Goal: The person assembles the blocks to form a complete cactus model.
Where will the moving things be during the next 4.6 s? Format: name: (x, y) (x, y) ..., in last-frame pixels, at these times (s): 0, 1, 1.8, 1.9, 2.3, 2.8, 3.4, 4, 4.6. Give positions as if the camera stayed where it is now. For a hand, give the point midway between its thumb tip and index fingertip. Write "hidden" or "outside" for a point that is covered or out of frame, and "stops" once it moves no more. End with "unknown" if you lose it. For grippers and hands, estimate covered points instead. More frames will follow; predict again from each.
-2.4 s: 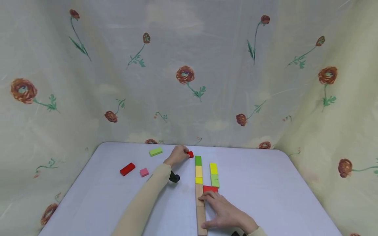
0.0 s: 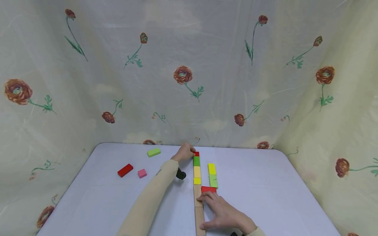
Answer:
light green rectangular block: (154, 153) (154, 153) (154, 153) (154, 153) (154, 152) (155, 153) (158, 156) (166, 162) (175, 170)
left hand: (199, 151) (187, 145) (162, 145) (161, 146) (159, 149) (160, 149) (163, 152) (171, 159) (179, 165)

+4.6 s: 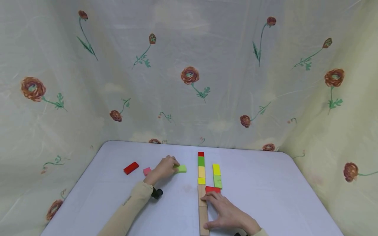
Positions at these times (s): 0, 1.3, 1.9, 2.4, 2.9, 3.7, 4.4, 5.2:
light green rectangular block: (180, 169) (191, 176) stops
left hand: (184, 165) (194, 171) (195, 171) (189, 165) (160, 156) (141, 163) stops

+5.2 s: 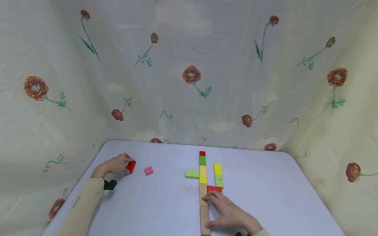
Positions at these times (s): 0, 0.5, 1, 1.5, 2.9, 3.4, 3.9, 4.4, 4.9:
red rectangular block: (131, 167) (140, 160) (156, 158) (167, 158) (183, 165) stops
left hand: (139, 164) (149, 157) (163, 155) (173, 155) (189, 162) (190, 162) (190, 162) (178, 158) (159, 161)

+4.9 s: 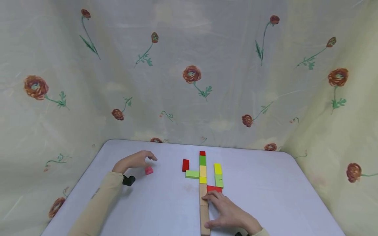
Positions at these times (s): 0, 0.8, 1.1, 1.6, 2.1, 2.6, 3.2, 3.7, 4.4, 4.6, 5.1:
small pink cube: (149, 170) (149, 171) (152, 169) (163, 161) (174, 158) (182, 156) (186, 156) stops
left hand: (159, 161) (155, 167) (160, 165) (170, 158) (181, 154) (187, 153) (191, 153) (190, 153) (190, 153) (190, 153) (201, 185)

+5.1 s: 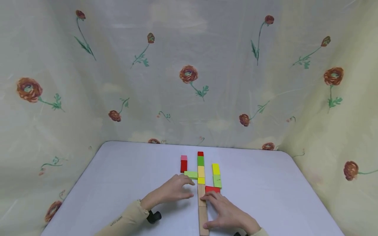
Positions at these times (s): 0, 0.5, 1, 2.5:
left hand: (198, 185) (205, 202) stops
right hand: (204, 204) (204, 204) (204, 204) (220, 187)

